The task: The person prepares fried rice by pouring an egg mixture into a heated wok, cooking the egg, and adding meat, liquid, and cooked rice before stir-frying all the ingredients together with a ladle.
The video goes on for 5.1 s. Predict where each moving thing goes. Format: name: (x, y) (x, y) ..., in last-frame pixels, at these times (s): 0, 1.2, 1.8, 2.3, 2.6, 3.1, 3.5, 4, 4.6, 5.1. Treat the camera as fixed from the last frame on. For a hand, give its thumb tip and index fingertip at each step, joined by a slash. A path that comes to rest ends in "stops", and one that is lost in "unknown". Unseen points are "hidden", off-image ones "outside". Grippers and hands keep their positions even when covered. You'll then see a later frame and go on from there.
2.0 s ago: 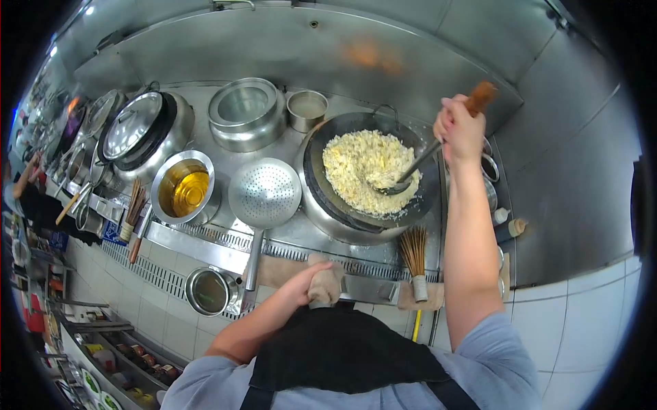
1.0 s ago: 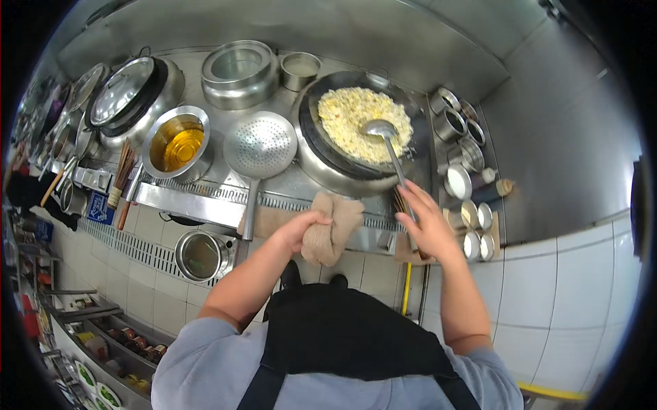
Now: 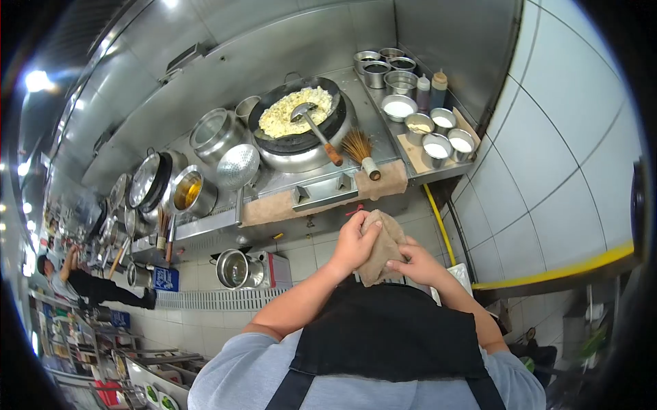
black wok with fried rice: (295, 112) (295, 112) (295, 112) (295, 112) (295, 112) (293, 113) (289, 118) (286, 114) (281, 108) (278, 103)
steel ladle with wooden handle: (316, 130) (316, 130) (316, 130) (316, 130) (325, 118) (329, 115) (322, 111) (315, 119) (299, 79) (278, 71)
beige cloth: (381, 247) (387, 258) (359, 235) (291, 194) (282, 160) (299, 151) (298, 175) (290, 158) (294, 148) (284, 187)
left hand: (377, 220)/(373, 218) (363, 239)/(366, 242) (340, 238)/(331, 212) (293, 180)/(297, 175) (267, 150)/(287, 152) (293, 144)/(301, 144) (297, 163)/(298, 165) (288, 152)/(293, 153) (288, 136)/(293, 141) (278, 171)/(291, 177)
right hand: (391, 261)/(395, 254) (388, 252)/(384, 248) (376, 221)/(372, 226) (292, 166)/(293, 159) (346, 131)/(344, 116) (358, 126)/(353, 114) (345, 122)/(344, 111) (341, 127)/(339, 119) (308, 56)/(307, 60) (261, 53)/(271, 57)

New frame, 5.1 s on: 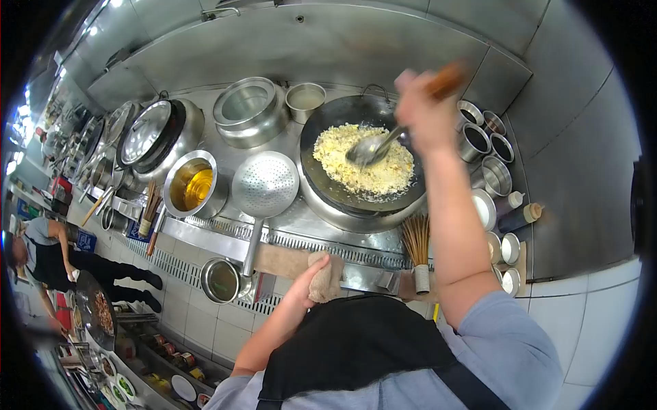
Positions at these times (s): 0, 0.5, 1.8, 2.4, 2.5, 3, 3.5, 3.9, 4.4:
steel ladle with wooden handle: (401, 125) (384, 115) (439, 102) (409, 85) (403, 84) (363, 97) (428, 125) (453, 149) (420, 136)
beige cloth: (324, 277) (317, 281) (295, 283) (306, 279) (304, 281) (307, 278) (304, 282) (316, 270) (343, 230)
left hand: (324, 255)/(335, 261) (315, 262)/(324, 265) (297, 264)/(304, 266) (306, 259)/(311, 261) (305, 262)/(310, 263) (305, 258)/(311, 260) (304, 262)/(312, 265) (321, 250)/(326, 252) (328, 207)/(347, 216)
right hand: (398, 86)/(411, 106) (367, 73)/(380, 88) (451, 61)/(454, 74) (407, 34)/(416, 45) (407, 43)/(414, 56) (328, 54)/(340, 65) (411, 66)/(426, 82) (449, 101)/(456, 120) (451, 90)/(455, 103)

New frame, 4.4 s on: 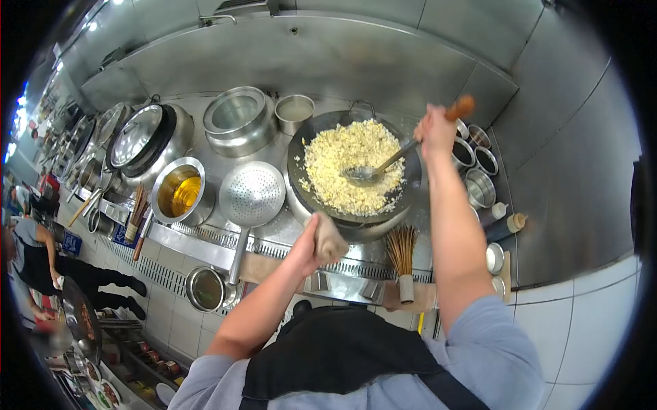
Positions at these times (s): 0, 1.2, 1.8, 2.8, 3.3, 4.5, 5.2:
black wok with fried rice: (354, 166) (347, 176) (343, 192) (343, 185) (351, 169) stops
steel ladle with wooden handle: (406, 150) (379, 145) (392, 146) (392, 150) (415, 96) (371, 113) (385, 152)
beige cloth: (328, 240) (340, 243) (315, 276) (327, 258) (332, 226) (306, 273) (305, 267)
left hand: (315, 217)/(333, 226) (336, 231)/(345, 237) (320, 258)/(325, 267) (326, 235)/(330, 248) (328, 208)/(338, 220) (312, 253)/(321, 261) (310, 246)/(317, 253)
right hand: (437, 105)/(441, 117) (394, 78)/(400, 89) (401, 92)/(405, 112) (417, 49)/(413, 67) outside/(473, 10) (367, 77)/(374, 95) (371, 110)/(382, 128)

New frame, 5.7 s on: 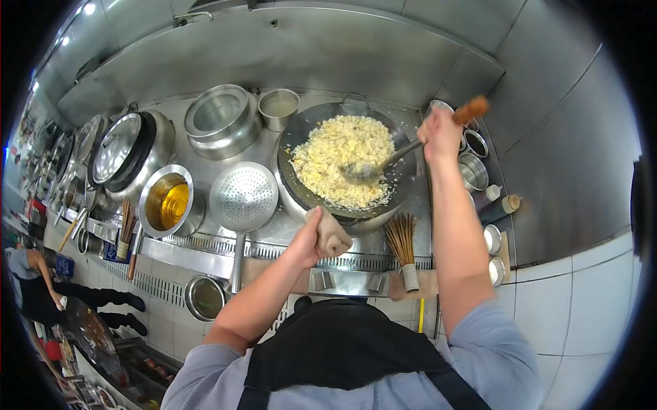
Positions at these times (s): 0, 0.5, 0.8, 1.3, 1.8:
black wok with fried rice: (347, 159) (348, 159) (347, 158) (344, 159) (340, 196)
steel ladle with wooden handle: (411, 148) (434, 114) (406, 112) (379, 143) (402, 120)
beige cloth: (330, 234) (334, 228) (333, 228) (339, 227) (328, 298)
left hand: (318, 209)/(335, 221) (331, 206)/(339, 218) (332, 206)/(338, 218) (335, 210)/(348, 221) (326, 268)/(336, 275)
right hand: (441, 106)/(444, 122) (465, 76)/(467, 90) (414, 62)/(425, 75) (390, 91)/(394, 104) (423, 55)/(425, 73)

